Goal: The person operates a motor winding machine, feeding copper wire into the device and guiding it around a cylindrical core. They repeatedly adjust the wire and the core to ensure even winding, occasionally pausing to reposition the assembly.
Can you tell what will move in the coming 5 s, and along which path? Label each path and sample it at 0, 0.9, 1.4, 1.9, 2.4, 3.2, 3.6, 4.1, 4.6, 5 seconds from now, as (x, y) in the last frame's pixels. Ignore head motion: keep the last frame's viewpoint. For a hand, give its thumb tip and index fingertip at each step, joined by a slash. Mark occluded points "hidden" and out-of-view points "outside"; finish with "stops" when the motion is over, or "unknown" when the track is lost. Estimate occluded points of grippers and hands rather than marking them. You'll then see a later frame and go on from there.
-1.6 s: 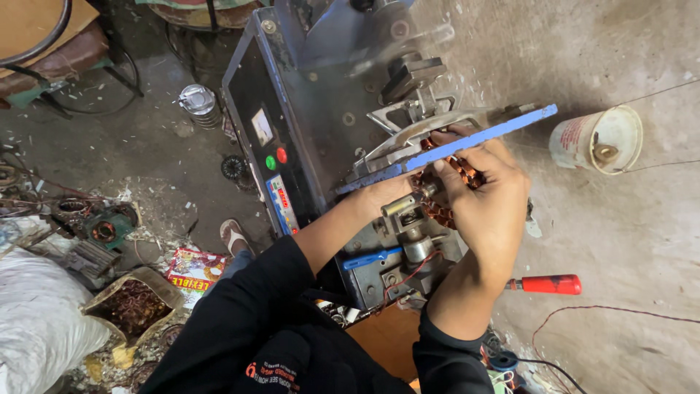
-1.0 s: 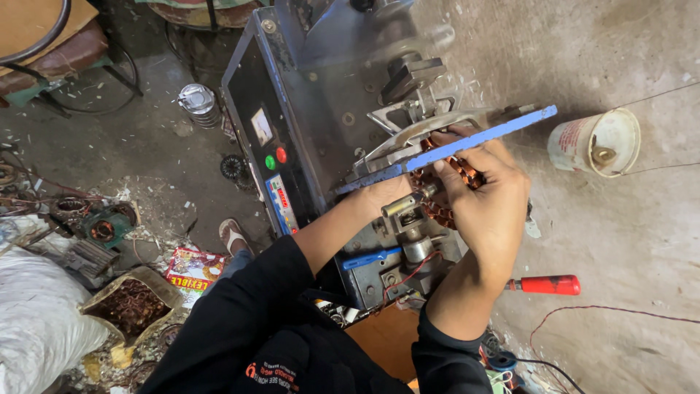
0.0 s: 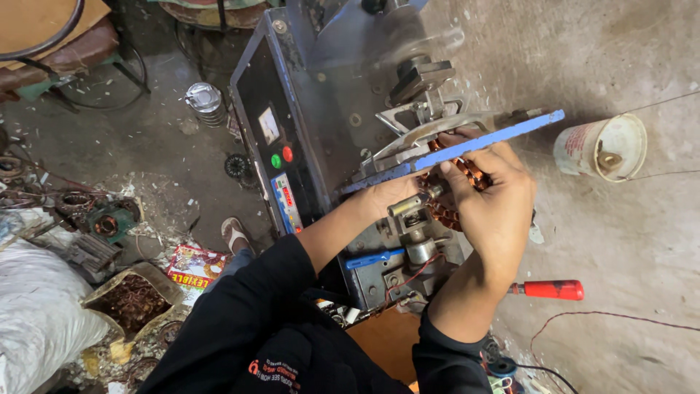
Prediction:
copper-wound stator core with shaft: (452, 186) (452, 187) (451, 187) (453, 187) (450, 196) (454, 197) (454, 196) (456, 198) (454, 195) (457, 203)
perforated metal winding arm with counterweight: (410, 46) (410, 46) (410, 46) (410, 46) (410, 46) (475, 16) (422, 59) stops
left hand: (426, 154)/(444, 149) (421, 154)/(445, 152) (421, 151)/(445, 149) (413, 151)/(435, 149) (385, 267)/(410, 261) (510, 9)/(497, 7) (378, 47)/(374, 49) (380, 231)/(384, 205) (436, 219)/(422, 169) (430, 223)/(434, 173)
right hand: (446, 169)/(449, 136) (447, 169)/(450, 137) (444, 167)/(448, 137) (446, 171)/(450, 138) (446, 176)/(449, 142) (448, 181)/(453, 151) (446, 180)/(449, 149) (448, 178)/(452, 147) (450, 180)/(456, 148) (444, 199)/(479, 179)

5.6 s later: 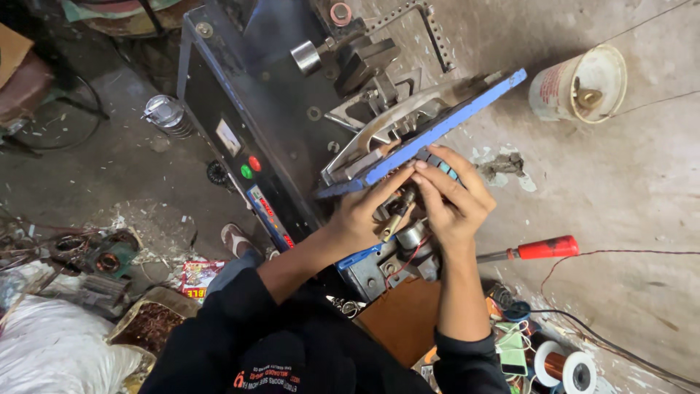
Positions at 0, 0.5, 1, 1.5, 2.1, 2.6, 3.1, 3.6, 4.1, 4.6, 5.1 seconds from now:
copper-wound stator core with shaft: (433, 177) (431, 224) (418, 187) (413, 182) (418, 178) (407, 183) (397, 180) (405, 195) (419, 176) (426, 178) (417, 166)
left hand: (409, 205)/(410, 162) (421, 254)/(437, 185) (379, 159)/(400, 147) (383, 145)/(406, 142) (382, 144)/(397, 145) (370, 179)/(391, 168) (266, 231)/(249, 201) (285, 223)/(293, 208) (398, 135)/(417, 131) (412, 153)/(427, 147) (397, 129)/(408, 124)
right hand: (414, 176)/(424, 165) (443, 223)/(452, 213) (414, 163)/(417, 144) (402, 157)/(410, 141) (393, 151)/(390, 134) (393, 146)/(394, 128) (394, 141)/(390, 119) (400, 150)/(395, 129) (397, 151)/(396, 130) (404, 162)/(403, 136) (394, 154)/(402, 128)

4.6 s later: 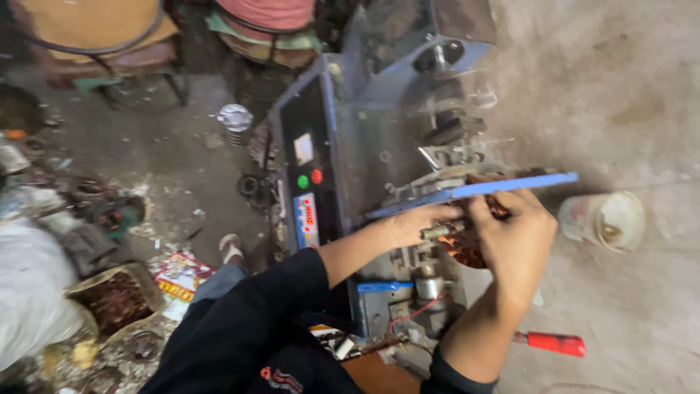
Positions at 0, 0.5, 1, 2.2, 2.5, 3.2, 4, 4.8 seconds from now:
copper-wound stator core with shaft: (470, 228) (463, 218) (467, 220) (450, 203) (453, 198) (456, 194) (459, 205) (468, 209)
left hand: (456, 210)/(469, 211) (448, 189)/(457, 189) (451, 199)/(461, 187) (428, 200)/(447, 221) (421, 194)/(438, 214) (435, 183)/(453, 182) (435, 179)/(450, 185) (449, 181)/(459, 179)
right hand: (478, 197)/(485, 178) (471, 189)/(484, 173) (483, 191)/(489, 182) (485, 175)/(490, 152) (477, 163)/(483, 143) (486, 176)/(486, 161) (477, 185)/(476, 180) (481, 176)/(485, 162)

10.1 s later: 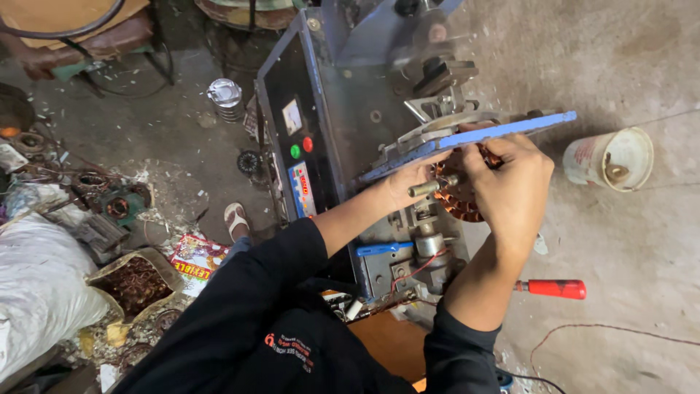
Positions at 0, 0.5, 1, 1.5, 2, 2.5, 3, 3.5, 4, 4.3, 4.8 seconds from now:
copper-wound stator core with shaft: (460, 183) (460, 183) (463, 184) (461, 182) (462, 181) (462, 179) (470, 191) (471, 192) (462, 187) stops
perforated metal winding arm with counterweight: (435, 46) (435, 46) (435, 46) (435, 46) (435, 46) (435, 46) (435, 46) (435, 46) (412, 57) (406, 63) (406, 63)
left hand: (436, 150)/(451, 144) (444, 154)/(452, 146) (441, 152)/(454, 150) (444, 154)/(455, 148) (431, 141)/(457, 144) (425, 140)/(453, 139) (388, 219)/(413, 219) (336, 88)/(345, 85) (419, 85)/(407, 15) (365, 124)/(361, 97) (438, 204)/(428, 155)
right hand: (469, 143)/(473, 129) (468, 148)/(473, 130) (470, 147)/(474, 133) (461, 143)/(473, 127) (462, 144)/(474, 131) (463, 143)/(475, 128) (477, 156)/(481, 138) (478, 159)/(477, 138) (467, 153)/(473, 133) (466, 152)/(472, 132) (461, 153)/(469, 136)

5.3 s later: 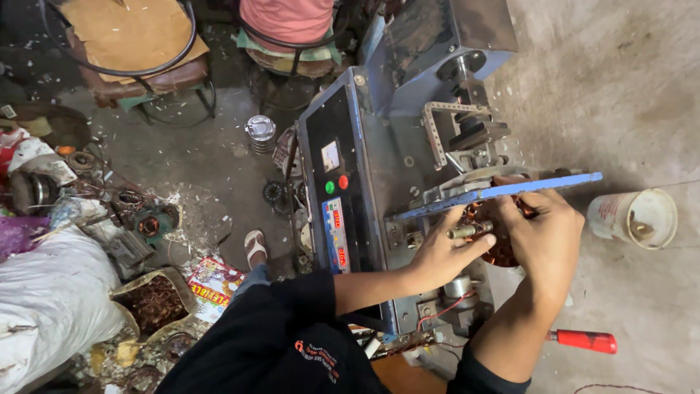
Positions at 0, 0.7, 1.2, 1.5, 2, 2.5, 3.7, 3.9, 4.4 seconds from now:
copper-wound stator core with shaft: (495, 227) (505, 240) (506, 253) (506, 261) (499, 251) (502, 247) (498, 247) (499, 246) (502, 239)
left hand: (491, 241)/(480, 201) (478, 250)/(491, 216) (475, 259)/(485, 236) (472, 251)/(476, 221) (470, 245)/(476, 228) (470, 245)/(481, 229) (475, 245)/(487, 228) (474, 244)/(487, 226) (471, 253)/(490, 226)
right hand: (503, 195)/(507, 179) (496, 242)/(529, 238) (493, 253)/(532, 244) (495, 259)/(534, 249) (494, 248)/(537, 233) (500, 241)/(539, 254) (497, 248)/(541, 257) (498, 247)/(538, 256) (498, 247)/(543, 252)

